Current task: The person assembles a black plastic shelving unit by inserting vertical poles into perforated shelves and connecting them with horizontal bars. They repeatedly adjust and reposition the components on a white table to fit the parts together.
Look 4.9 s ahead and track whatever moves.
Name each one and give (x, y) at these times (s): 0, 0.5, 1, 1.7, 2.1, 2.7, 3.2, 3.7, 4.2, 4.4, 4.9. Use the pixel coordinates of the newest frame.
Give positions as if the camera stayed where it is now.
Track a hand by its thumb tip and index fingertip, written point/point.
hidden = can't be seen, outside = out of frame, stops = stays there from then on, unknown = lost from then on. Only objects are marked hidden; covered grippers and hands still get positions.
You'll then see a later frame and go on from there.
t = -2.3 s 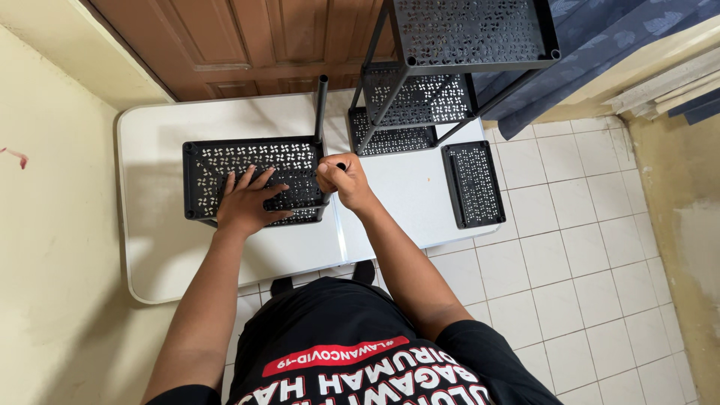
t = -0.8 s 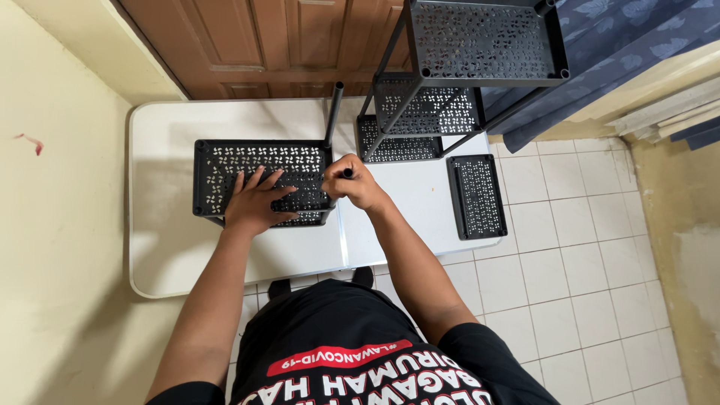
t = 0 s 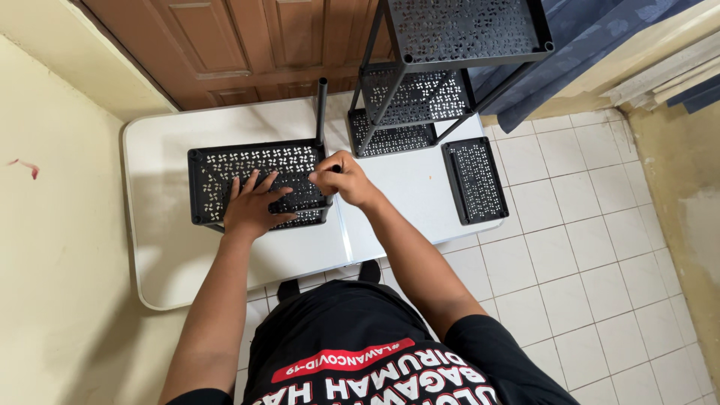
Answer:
right hand: (315, 176)/(337, 189) (324, 164)/(328, 179) (317, 159)/(336, 178) (322, 170)/(346, 179) (328, 156)/(329, 164) (313, 161)/(340, 176) (318, 161)/(334, 180) (312, 176)/(332, 189) (312, 172)/(332, 187) (314, 171)/(336, 187) (316, 172)/(338, 186)

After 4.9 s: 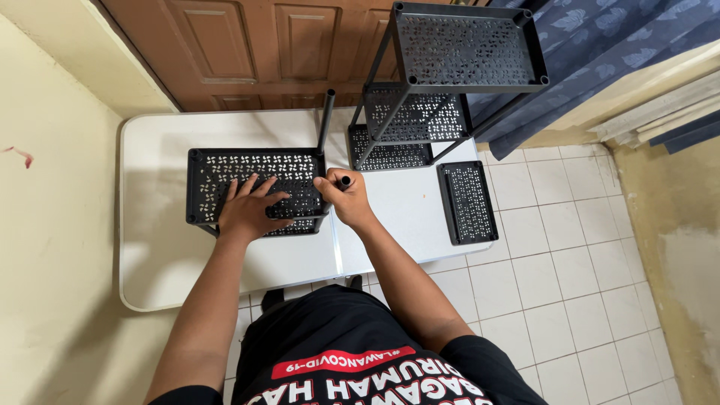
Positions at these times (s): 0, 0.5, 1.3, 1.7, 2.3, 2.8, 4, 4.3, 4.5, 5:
left hand: (295, 226)/(287, 197) (295, 226)/(287, 197) (295, 226)/(289, 196) (296, 226)/(289, 197) (298, 227)/(291, 199) (295, 227)/(288, 198) (292, 230)/(281, 196) (294, 226)/(284, 192) (293, 222)/(284, 188) (292, 217)/(284, 183)
right hand: (317, 180)/(338, 196) (316, 181)/(338, 197) (317, 185)/(339, 199) (320, 186)/(345, 194) (321, 180)/(338, 196) (322, 185)/(326, 187) (305, 179)/(323, 201) (310, 186)/(336, 191) (311, 165)/(326, 188) (307, 165)/(328, 189)

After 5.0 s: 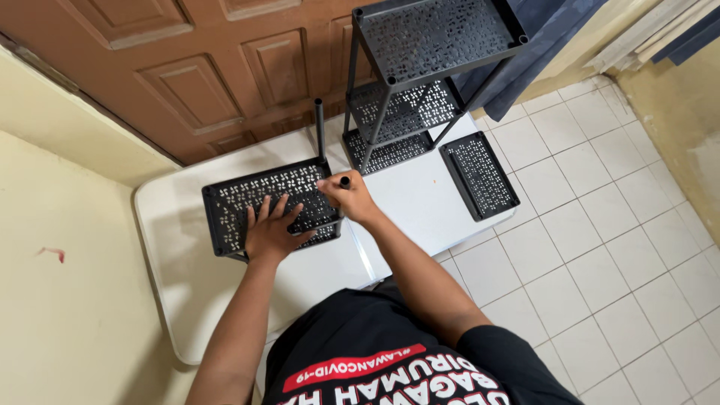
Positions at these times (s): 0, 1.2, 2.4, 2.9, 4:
black plastic pole: (342, 197) (343, 204) stops
left hand: (315, 235)/(300, 205) (319, 243)/(298, 215) stops
right hand: (318, 182)/(343, 199) (323, 203)/(345, 209) (329, 212)/(341, 214) (324, 202)/(347, 211) (323, 209)/(348, 210)

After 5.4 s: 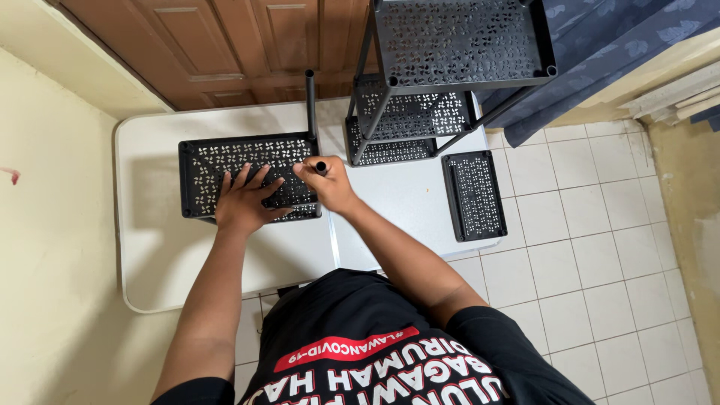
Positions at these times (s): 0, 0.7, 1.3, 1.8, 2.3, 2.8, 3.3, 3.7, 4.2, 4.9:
black plastic pole: (319, 183) (321, 182) (322, 178) (322, 178) (319, 178) (316, 170) (316, 172) (319, 171) (320, 165) (310, 175)
right hand: (297, 167)/(316, 186) (300, 163)/(318, 185) (304, 155)/(319, 177) (305, 172)/(322, 183) (309, 153)/(314, 174) (299, 147)/(309, 162) (305, 164)/(332, 165) (317, 144)/(318, 150) (313, 140)/(334, 156) (302, 152)/(319, 169)

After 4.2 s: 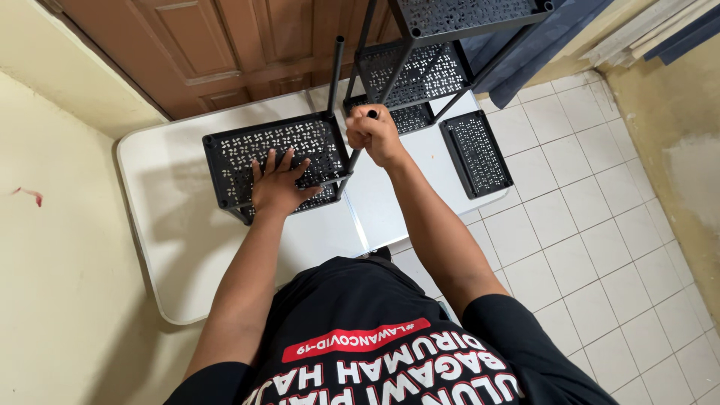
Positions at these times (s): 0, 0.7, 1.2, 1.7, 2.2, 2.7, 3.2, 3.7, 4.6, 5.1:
black plastic pole: (360, 143) (352, 154) (404, 145) (422, 159) (428, 165) (425, 166) (418, 167) (415, 172) (400, 180) (399, 182)
right hand: (350, 120)/(372, 131) (340, 134)/(359, 147) (421, 117)/(421, 138) (450, 133)/(443, 148) (449, 139)/(446, 153) (443, 140)/(441, 154) (435, 141)/(434, 154) (430, 145)/(430, 158) (411, 153)/(414, 166) (409, 154)/(413, 167)

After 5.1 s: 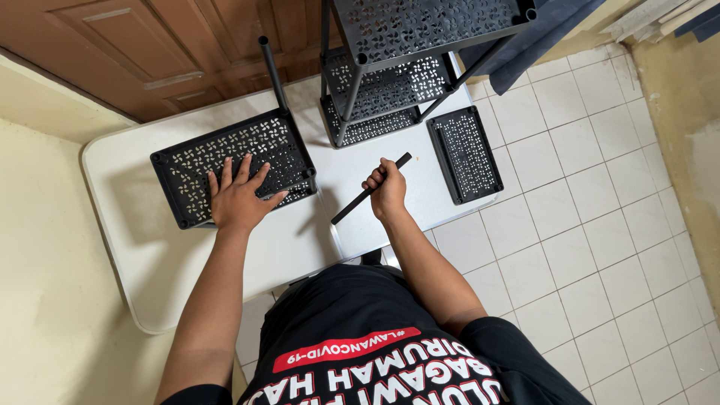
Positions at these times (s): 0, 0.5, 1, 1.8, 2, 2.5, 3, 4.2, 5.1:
black plastic pole: (371, 189) (370, 189) (366, 190) (382, 193) (388, 189) (418, 162) (462, 169) (463, 157) (481, 181)
left hand: (288, 197)/(268, 167) (288, 197)/(268, 167) (288, 198)/(268, 168) (287, 195)/(265, 163) (286, 195)/(265, 162) (276, 195)/(263, 162) (334, 181)/(318, 166) (450, 167)/(451, 148) (429, 178)/(430, 155)
right hand: (383, 159)/(387, 173) (381, 161)/(385, 175) (375, 160)/(379, 174) (394, 154)/(400, 176) (399, 151)/(398, 167) (404, 158)/(401, 151) (455, 180)/(463, 170) (468, 172)/(469, 163) (472, 176)/(472, 171)

